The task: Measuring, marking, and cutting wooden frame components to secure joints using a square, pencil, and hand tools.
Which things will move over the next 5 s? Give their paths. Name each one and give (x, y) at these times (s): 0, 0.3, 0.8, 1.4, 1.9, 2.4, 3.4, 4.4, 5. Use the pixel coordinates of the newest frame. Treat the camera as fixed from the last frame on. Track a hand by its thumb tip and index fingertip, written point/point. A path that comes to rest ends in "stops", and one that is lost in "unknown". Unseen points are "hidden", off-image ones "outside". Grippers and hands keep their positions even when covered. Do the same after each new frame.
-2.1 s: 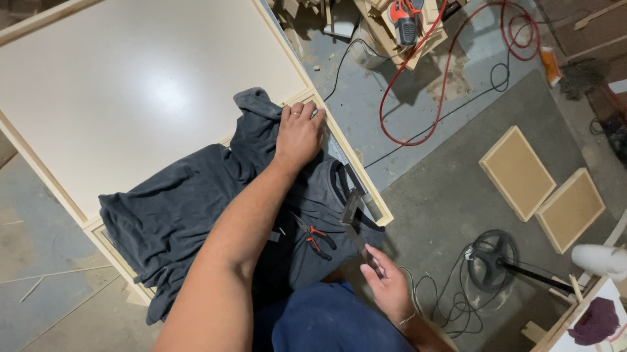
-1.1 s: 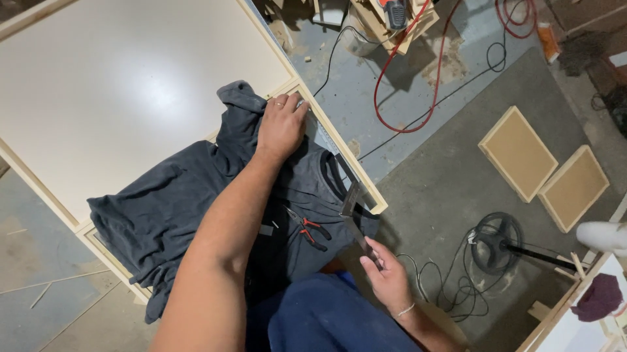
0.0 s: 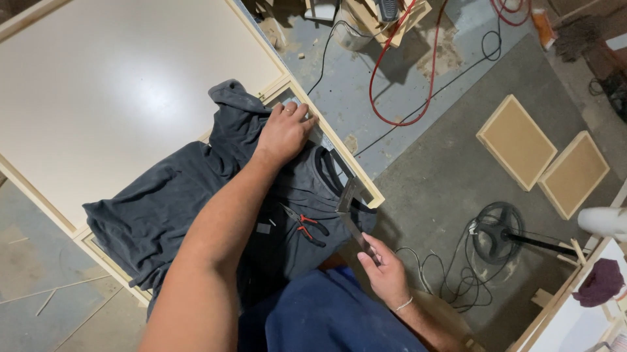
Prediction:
metal try square: (347, 216) (347, 216) (312, 171) (302, 162) (300, 165) (303, 158) (300, 159) (284, 159) (293, 150)
left hand: (309, 127)/(315, 117) (308, 126)/(315, 114) (306, 101)/(310, 95) (312, 109)/(310, 100) (313, 104)/(315, 104) (312, 104)/(315, 104) (311, 105)/(314, 106) (305, 97)/(315, 102) (309, 99)/(314, 103)
right hand: (361, 254)/(364, 235) (360, 255)/(364, 235) (342, 204)/(338, 183) (338, 188)/(331, 170) (334, 191)/(327, 172) (334, 188)/(328, 169) (331, 189)/(325, 169) (316, 189)/(311, 168) (315, 188)/(313, 168)

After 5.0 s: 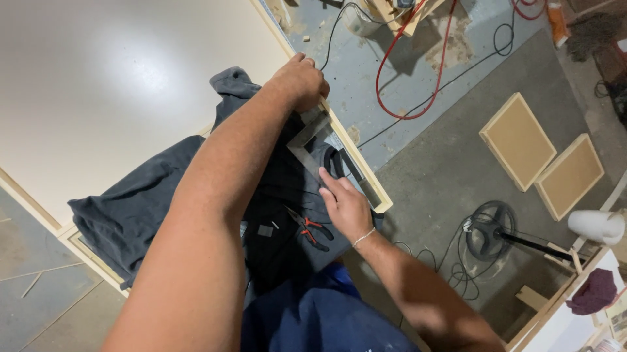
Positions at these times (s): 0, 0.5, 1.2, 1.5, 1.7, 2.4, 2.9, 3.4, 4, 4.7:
metal try square: (300, 152) (298, 152) (292, 148) (283, 153) (286, 149) (293, 146) (291, 146) (294, 147) (289, 167) (289, 153)
left hand: (318, 96)/(323, 99) (318, 95)/(324, 100) (318, 96)/(324, 99) (315, 96)/(323, 100) (316, 95)/(323, 99) (318, 96)/(324, 101) (317, 96)/(324, 100) (317, 95)/(324, 101) (339, 120)/(321, 104) (327, 98)/(316, 90)
right hand: (321, 194)/(320, 172) (319, 193)/(319, 170) (306, 191)/(307, 167) (302, 190)/(304, 165) (303, 188)/(305, 164) (308, 190)/(309, 165) (307, 189)/(309, 165) (309, 191)/(312, 166) (306, 201)/(305, 178) (308, 193)/(308, 169)

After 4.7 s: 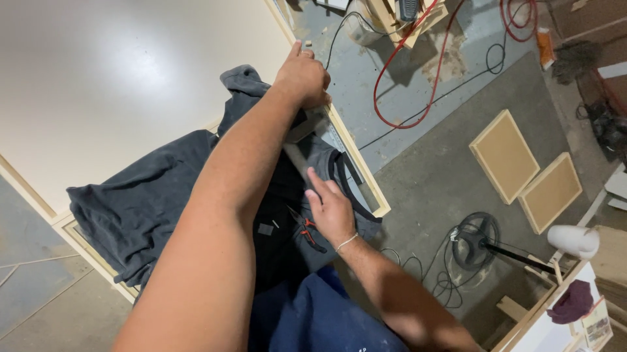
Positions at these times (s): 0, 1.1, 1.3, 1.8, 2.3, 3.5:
metal try square: (293, 152) (294, 141) (296, 138) (295, 139) (294, 138) (289, 149)
right hand: (309, 193)/(311, 168) (297, 183)/(301, 159) stops

